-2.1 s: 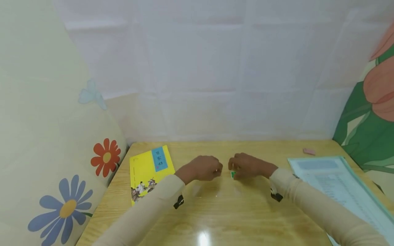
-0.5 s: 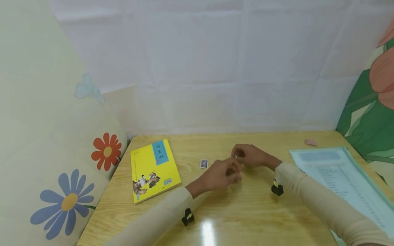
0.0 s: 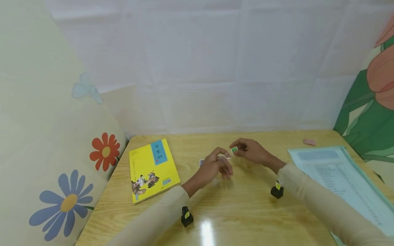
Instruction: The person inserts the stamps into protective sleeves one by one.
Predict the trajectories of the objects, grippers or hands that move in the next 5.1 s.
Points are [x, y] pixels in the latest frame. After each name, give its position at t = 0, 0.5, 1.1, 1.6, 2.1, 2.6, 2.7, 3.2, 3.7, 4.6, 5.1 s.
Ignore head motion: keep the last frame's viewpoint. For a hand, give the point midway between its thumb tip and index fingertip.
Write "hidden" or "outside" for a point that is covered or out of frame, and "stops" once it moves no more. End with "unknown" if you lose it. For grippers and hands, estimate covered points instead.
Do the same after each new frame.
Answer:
green stamp: [235, 149] [233, 144] [227, 144] [227, 143] [227, 143] [226, 144] [226, 144] [227, 144] [229, 144] [229, 141] [227, 140]
clear protective sleeve: [227, 158] [225, 154] [225, 150] [226, 149] stops
left hand: [216, 157] [213, 154] [214, 152] stops
right hand: [219, 149] [220, 144] [217, 143] [216, 142] [217, 142] [215, 142] [215, 142] [215, 141] [212, 141] [219, 137] [216, 139]

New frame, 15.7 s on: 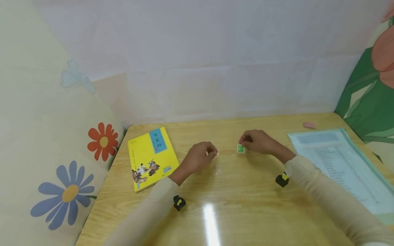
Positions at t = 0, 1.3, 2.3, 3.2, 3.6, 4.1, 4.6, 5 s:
pale cream stamp: [217, 152] [214, 152] [220, 140] [219, 141] [219, 141] [219, 143] stops
clear protective sleeve: [217, 169] [218, 169] [219, 156] [220, 148] [220, 147] stops
left hand: [204, 152] [205, 167] [209, 157] [206, 150] stops
right hand: [228, 143] [201, 150] [205, 140] [207, 139] [207, 140] [206, 141] stops

